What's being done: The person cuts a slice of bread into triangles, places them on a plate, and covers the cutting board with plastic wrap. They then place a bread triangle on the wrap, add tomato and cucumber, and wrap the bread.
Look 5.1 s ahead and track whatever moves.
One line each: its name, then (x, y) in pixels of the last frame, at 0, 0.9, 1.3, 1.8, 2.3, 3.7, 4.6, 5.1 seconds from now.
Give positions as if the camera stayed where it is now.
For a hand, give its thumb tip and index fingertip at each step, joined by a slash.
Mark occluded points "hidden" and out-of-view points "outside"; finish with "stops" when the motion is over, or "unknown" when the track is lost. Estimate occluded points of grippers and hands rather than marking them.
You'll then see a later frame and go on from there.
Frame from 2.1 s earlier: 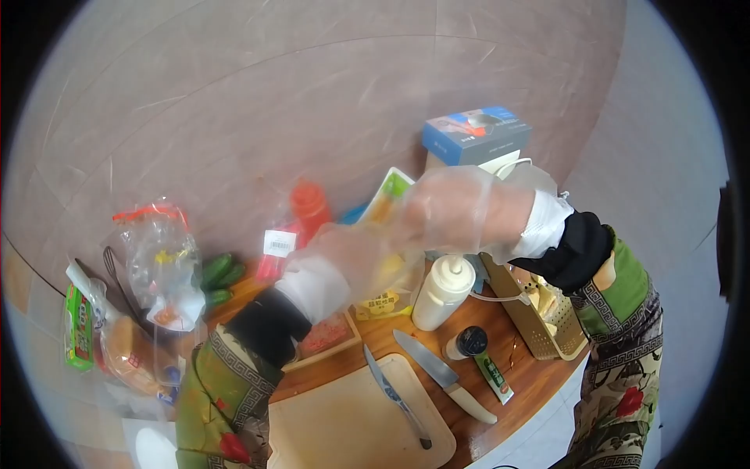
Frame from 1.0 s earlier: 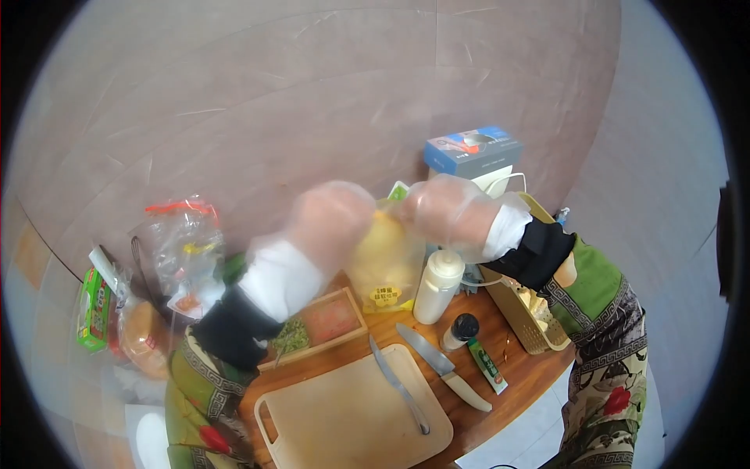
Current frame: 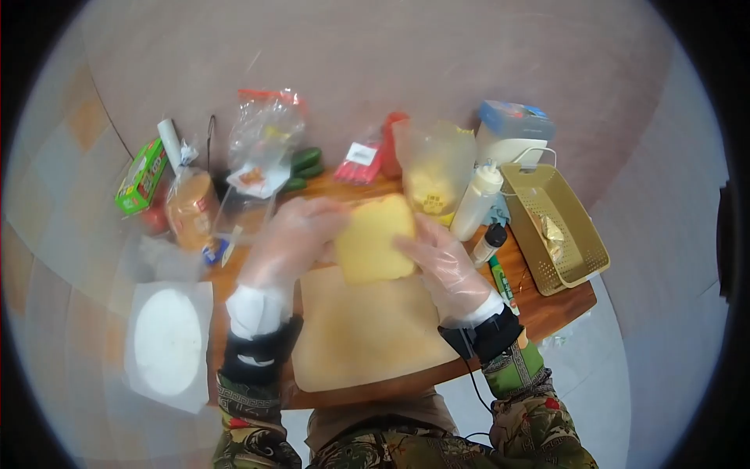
slice of yellow bread: (375, 239) (371, 317) (374, 323) (374, 325) (368, 323) (366, 320) (371, 318) (359, 306)
steel table knife: (430, 272) (430, 272) (430, 272) (430, 272) (430, 272) (428, 282) (393, 287) (391, 278)
left hand: (343, 215)/(348, 224) (340, 310)/(339, 300) (331, 315)/(324, 294) (355, 350)/(342, 313) (331, 335)/(320, 306) (343, 347)/(327, 309) (361, 351)/(340, 306) (342, 338)/(332, 299)
right hand: (397, 242)/(388, 213) (387, 313)/(388, 282) (394, 325)/(395, 291) (399, 302)/(393, 279) (402, 310)/(417, 310) (445, 289)/(435, 280) (404, 304)/(395, 303) (402, 300)/(388, 289)

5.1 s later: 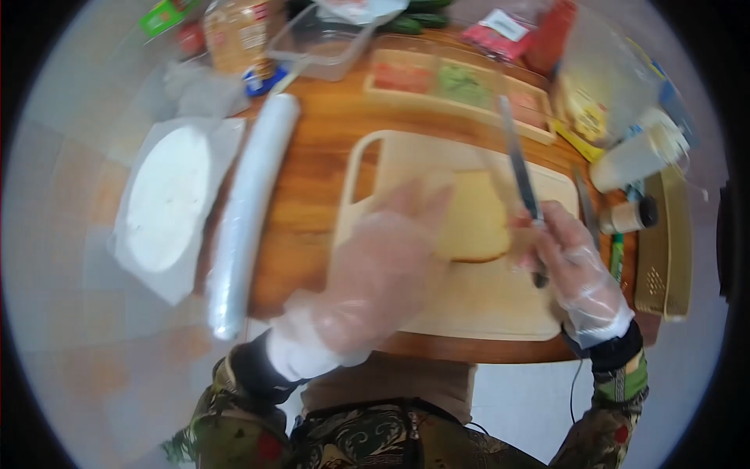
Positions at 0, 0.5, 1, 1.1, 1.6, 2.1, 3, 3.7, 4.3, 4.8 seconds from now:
steel table knife: (527, 196) (535, 208) (533, 214) (531, 214) (532, 211) (535, 211) (512, 224) (507, 224) (492, 221) (484, 218)
left hand: (432, 257)/(440, 190) (426, 266)/(427, 245) (421, 265)/(431, 240) (417, 262)/(432, 242) (422, 263)/(433, 236) (430, 262)/(434, 200) (433, 260)/(436, 222) (434, 259)/(436, 221) (429, 259)/(435, 219) (427, 257)/(432, 222)
right hand: (536, 235)/(518, 208) (563, 230)/(549, 205) (571, 248)/(549, 214) (566, 251)/(544, 217) (572, 249)/(563, 241) (574, 251)/(563, 238) (553, 267)/(537, 220) (550, 269)/(537, 230) (537, 277)/(515, 217) (528, 281)/(509, 219)

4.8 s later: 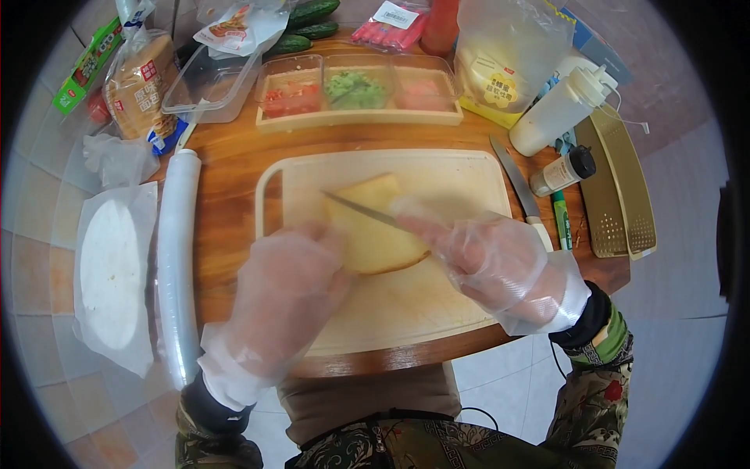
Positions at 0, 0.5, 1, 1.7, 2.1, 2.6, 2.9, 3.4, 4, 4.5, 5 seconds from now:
steel table knife: (391, 220) (378, 222) (381, 224) (494, 196) stops
kitchen knife with cream handle: (529, 205) (529, 205) (529, 205) (529, 205) (529, 205) (528, 194) (552, 195) (421, 229) (400, 226) (387, 221) (406, 226)
right hand: (454, 275)/(412, 217) (457, 262)/(403, 217) (456, 259)/(403, 219) (517, 223)/(510, 188) (512, 225)/(509, 215) (531, 230)/(533, 198) (555, 221)/(556, 198) (472, 267)/(444, 216) (462, 261)/(422, 204) (468, 263)/(413, 211) (463, 273)/(414, 215)

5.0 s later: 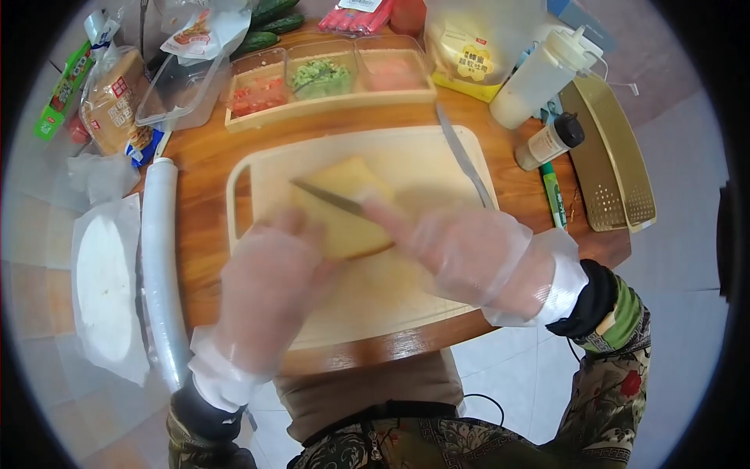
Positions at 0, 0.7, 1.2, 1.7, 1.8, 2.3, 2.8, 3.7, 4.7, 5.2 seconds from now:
slice of yellow bread: (346, 210) (346, 210) (346, 210) (346, 210) (346, 210) (346, 210) (346, 210) (353, 212) (364, 210) (373, 229)
kitchen knife with cream handle: (362, 211) (364, 215) (387, 232) (394, 241) (398, 244) (401, 245) (361, 220) (461, 235) (467, 194) (471, 204)
left hand: (328, 267)/(316, 235) (324, 265)/(317, 230) (320, 263)/(326, 230) (316, 265)/(325, 234) (319, 265)/(328, 235) (320, 268)/(325, 234) (320, 270)/(326, 234) (291, 260)/(307, 194) (361, 264)/(344, 162) (349, 270)/(332, 173)
right hand: (445, 257)/(384, 199) (432, 256)/(388, 198) (459, 274)/(405, 220) (445, 278)/(408, 216) (464, 290)/(429, 232) (475, 283)/(429, 234) (418, 260)/(373, 208) (498, 275)/(472, 220) (492, 228)/(473, 180) (493, 245)/(476, 186)

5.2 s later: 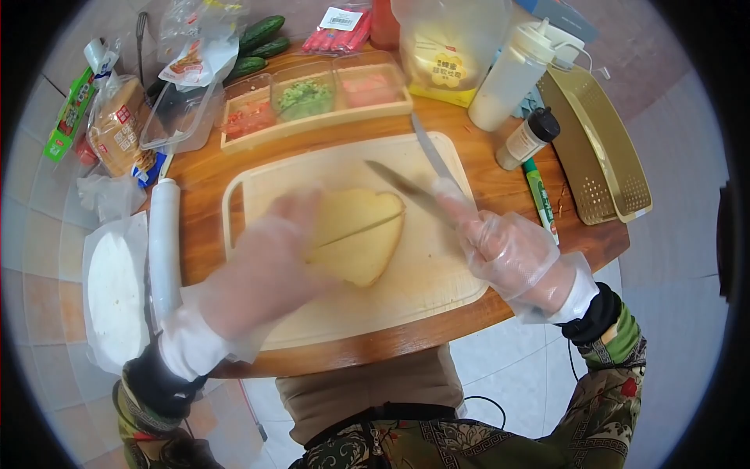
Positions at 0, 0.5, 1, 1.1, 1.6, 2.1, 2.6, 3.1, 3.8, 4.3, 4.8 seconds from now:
kitchen knife with cream handle: (434, 205) (423, 197) (396, 183) (378, 184) (360, 189) (358, 188) (356, 190) (354, 185) (365, 190) (347, 186) (401, 186)
left hand: (332, 274)/(314, 187) (322, 222)/(309, 201) (289, 193)/(278, 179) (296, 209)/(287, 199) (300, 212)/(296, 213) (293, 200)/(291, 206) (298, 193)/(296, 199) (299, 193)/(294, 201) (303, 192)/(295, 200) (303, 196)/(296, 202) (311, 228)/(298, 213)
right hand: (472, 245)/(448, 189) (470, 236)/(439, 181) (432, 211)/(398, 164) (417, 207)/(378, 162) (392, 206)/(360, 160) (400, 208)/(360, 161) (409, 215)/(360, 171) (415, 209)/(360, 171) (422, 222)/(368, 170) (400, 211)/(351, 167) (470, 239)/(418, 177)

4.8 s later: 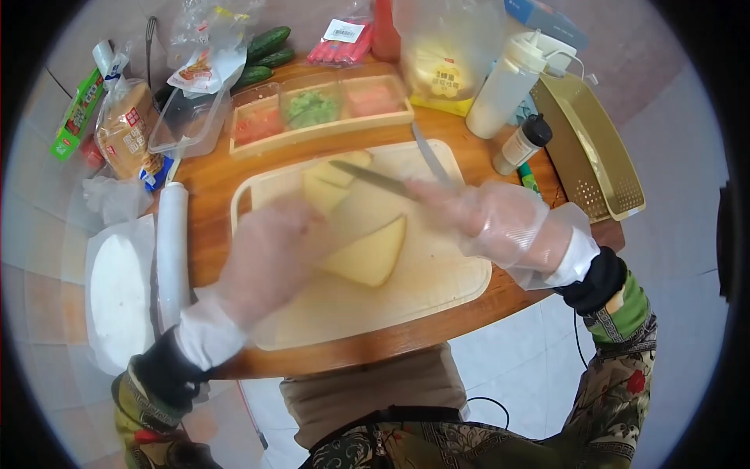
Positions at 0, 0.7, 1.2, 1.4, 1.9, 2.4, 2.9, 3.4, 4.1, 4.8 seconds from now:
bread triangle: (370, 254) (376, 261) (381, 256) (375, 280) (407, 260) (403, 228) stops
kitchen knife with cream handle: (405, 190) (427, 175) (415, 172) (413, 171) (438, 154) (447, 196) (442, 233) (439, 234) stops
left hand: (320, 230)/(307, 216) (332, 286)/(340, 248) (374, 294)/(360, 249) (332, 304)/(343, 268) (387, 276)/(404, 259) (373, 248)/(367, 230) (378, 238)/(364, 249) (380, 241)/(369, 254) stops
right hand: (470, 239)/(421, 181) (461, 205)/(436, 167) (448, 189)/(425, 160) (447, 187)/(424, 156) (465, 175)/(440, 136) (493, 219)/(469, 197) (483, 253)/(453, 223) (485, 250)/(449, 226) (490, 243)/(445, 215) (493, 252)/(445, 216)

